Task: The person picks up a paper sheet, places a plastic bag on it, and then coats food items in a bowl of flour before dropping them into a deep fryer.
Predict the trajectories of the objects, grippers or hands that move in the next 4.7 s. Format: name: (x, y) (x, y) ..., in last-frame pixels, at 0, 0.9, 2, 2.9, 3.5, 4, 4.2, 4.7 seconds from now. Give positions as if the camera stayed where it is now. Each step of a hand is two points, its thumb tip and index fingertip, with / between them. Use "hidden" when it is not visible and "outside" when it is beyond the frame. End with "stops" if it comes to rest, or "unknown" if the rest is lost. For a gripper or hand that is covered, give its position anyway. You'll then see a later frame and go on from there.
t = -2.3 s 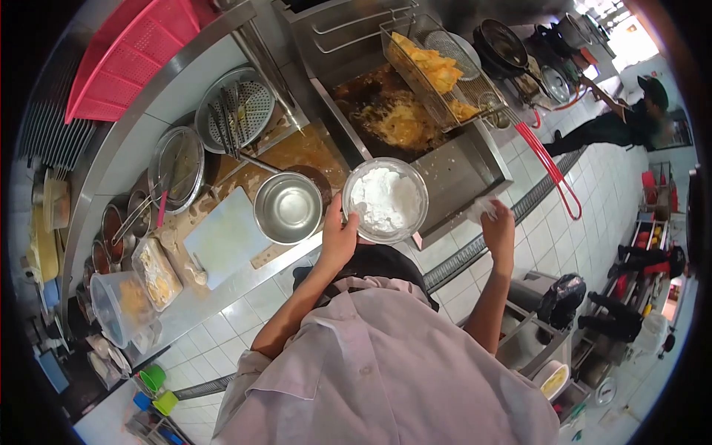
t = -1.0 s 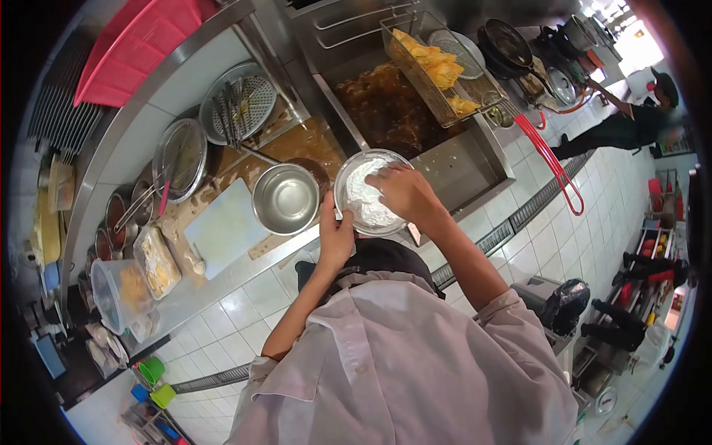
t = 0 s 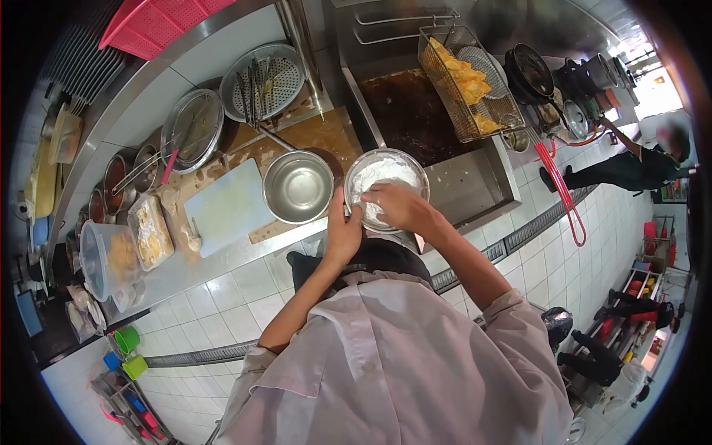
steel bowl of flour: (386, 189) (389, 190) (388, 191) (382, 191) (378, 190) (328, 193) (247, 208) (218, 212)
flour-coated thin plastic bag: (376, 197) (384, 192) (380, 191) (394, 184) (438, 180) (468, 183) (478, 194) (392, 151)
left hand: (357, 205)/(347, 186) (360, 204)/(349, 185) (357, 207)/(345, 185) (353, 207)/(342, 186) (345, 207)/(336, 184) (293, 212)/(280, 190) (227, 234)/(221, 214) (203, 233)/(202, 222)
right hand: (379, 212)/(367, 197) (389, 204)/(382, 193) (384, 209)/(374, 191) (394, 195)/(391, 172) (440, 176)/(444, 168) (469, 180)/(470, 174) (479, 195)/(477, 188) (394, 154)/(391, 139)

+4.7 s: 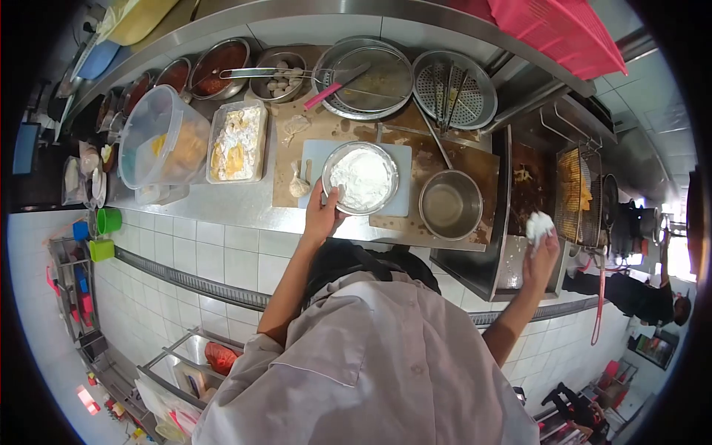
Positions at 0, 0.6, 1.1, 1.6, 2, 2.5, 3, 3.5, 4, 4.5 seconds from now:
flour-coated thin plastic bag: (540, 228) (568, 243) (543, 203) (469, 192) (364, 173) (361, 186) (364, 177) (366, 184) (373, 183) (367, 188)
pale oyster mushroom cluster: (298, 186) (300, 185) (297, 203) (295, 205) (290, 196) (332, 184) (352, 180) (357, 178) (360, 181) (354, 183)
left hand: (335, 190)/(333, 176) (298, 178)/(293, 171) (287, 199)/(287, 201) (285, 200)/(286, 198) (276, 195)/(279, 193) (332, 176)/(333, 175) (339, 161)/(344, 162) (345, 161)/(346, 165) (359, 171)/(363, 181) (350, 164)/(358, 169)
right hand: (541, 232)/(542, 219) (566, 246)/(574, 235) (542, 210)/(545, 195) (470, 202)/(475, 185) (368, 188)/(363, 172) (357, 191)/(358, 172) (363, 183)/(361, 168) (368, 193)/(363, 175) (379, 190)/(366, 174) (373, 200)/(366, 173)

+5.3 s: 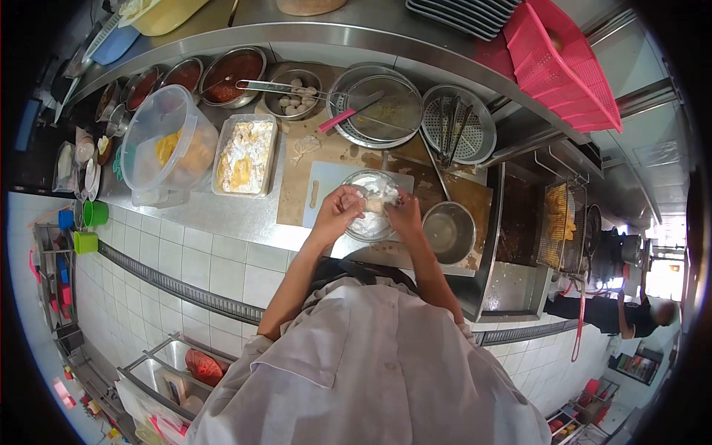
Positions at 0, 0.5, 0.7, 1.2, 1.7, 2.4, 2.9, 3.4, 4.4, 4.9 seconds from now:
flour-coated thin plastic bag: (389, 198) (384, 210) (383, 213) (384, 206) (385, 214) (386, 184) (374, 210) (383, 219) (381, 204) (386, 203)
pale oyster mushroom cluster: (372, 205) (369, 208) (370, 212) (363, 205) (365, 206) (321, 209) (352, 214) (363, 224) (353, 205) (357, 204)
left hand: (362, 198)/(361, 193) (368, 207)/(368, 201) (367, 209)/(369, 208) (375, 210)/(365, 200) (370, 213)/(368, 197) (331, 206)/(328, 201) (356, 220)/(357, 216) (369, 223)/(370, 225) (358, 203)/(358, 196) (353, 201)/(357, 197)
right hand: (383, 203)/(388, 193) (383, 220)/(380, 206) (383, 224)/(382, 210) (380, 215)/(380, 198) (387, 216)/(383, 201) (385, 193)/(394, 171) (377, 222)/(373, 199) (387, 234)/(384, 209) (378, 218)/(381, 192) (378, 217)/(383, 197)

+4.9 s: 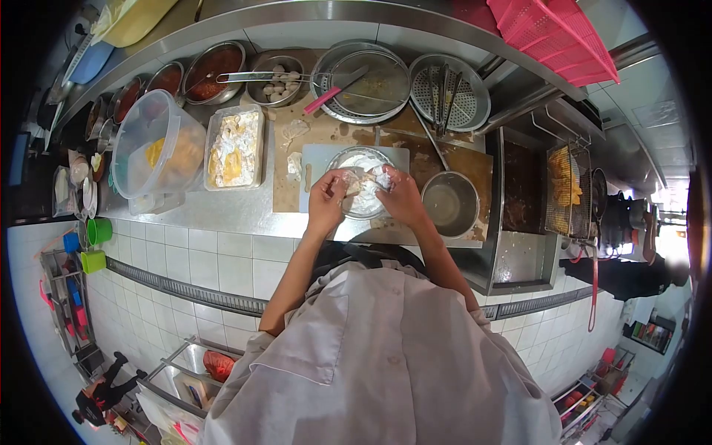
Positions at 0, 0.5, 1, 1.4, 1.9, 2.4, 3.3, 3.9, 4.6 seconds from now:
flour-coated thin plastic bag: (380, 178) (382, 172) (380, 172) (375, 174) (379, 175) (396, 169) (385, 175) (359, 176) (372, 177)
pale oyster mushroom cluster: (350, 182) (339, 178) (332, 177) (347, 185) (340, 183) (337, 184) (352, 177) (340, 174) (342, 178)
left hand: (346, 179)/(350, 175) (344, 178)/(344, 170) (337, 183)/(334, 164) (347, 191)/(348, 175) (341, 188)/(347, 173) (337, 191)/(346, 172) (360, 180)/(359, 174) (333, 176)/(333, 168) (351, 181)/(348, 173)
right hand: (374, 193)/(377, 172) (381, 185)/(382, 166) (378, 182)/(381, 156) (375, 187)/(373, 166) (382, 187)/(383, 167) (399, 182)/(393, 164) (382, 187)/(385, 167) (359, 181)/(357, 177) (374, 185)/(371, 165)

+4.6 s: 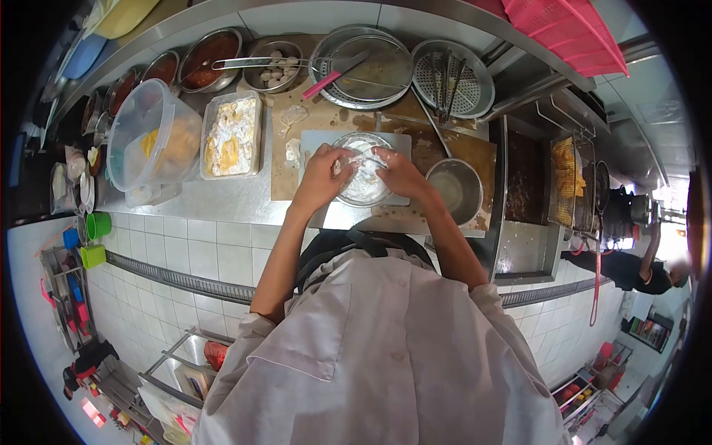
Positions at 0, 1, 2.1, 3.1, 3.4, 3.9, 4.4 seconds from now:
steel bowl of flour: (363, 169) (363, 169) (363, 169) (360, 170) (366, 172) (395, 174) (422, 182)
flour-coated thin plastic bag: (373, 164) (377, 165) (380, 168) (364, 168) (365, 165) (389, 170) (411, 177)
left hand: (352, 168)/(349, 160) (355, 171)/(352, 167) (325, 161)/(322, 148) (330, 176)/(326, 173) (336, 175)/(333, 172) (361, 173)/(358, 170) (386, 176)/(384, 174)
right hand: (376, 172)/(372, 151) (379, 172)/(379, 152) (382, 176)/(376, 156) (370, 179)/(362, 173) (375, 175)/(362, 154) (395, 189)/(382, 175) (417, 194)/(404, 173)

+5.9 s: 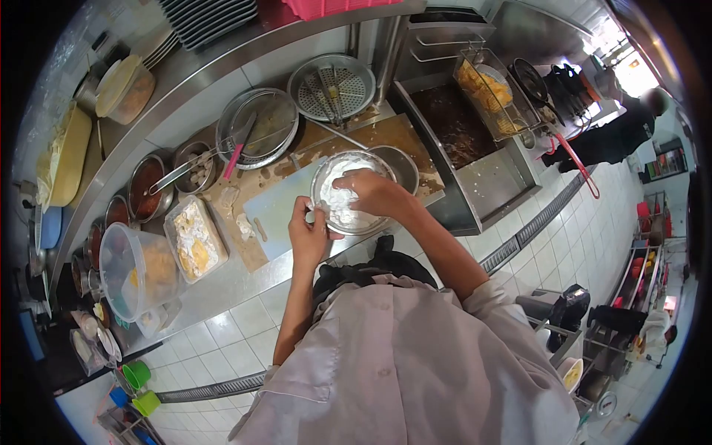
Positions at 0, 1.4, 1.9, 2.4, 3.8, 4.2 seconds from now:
steel bowl of flour: (354, 192) (372, 188) (417, 167) (445, 156) (485, 172) (470, 162)
flour-coated thin plastic bag: (343, 191) (371, 180) (419, 160) (488, 140) (469, 174) (495, 155)
left hand: (321, 206)/(320, 205) (337, 200)/(336, 199) (386, 174)/(386, 175) (420, 161)/(418, 161) (465, 168)/(463, 169) (450, 163)/(448, 162)
right hand: (351, 206)/(335, 185) (375, 195)/(366, 170) (419, 172)/(412, 147) (491, 146)/(490, 128) (475, 187)/(467, 174) (494, 160)/(496, 145)

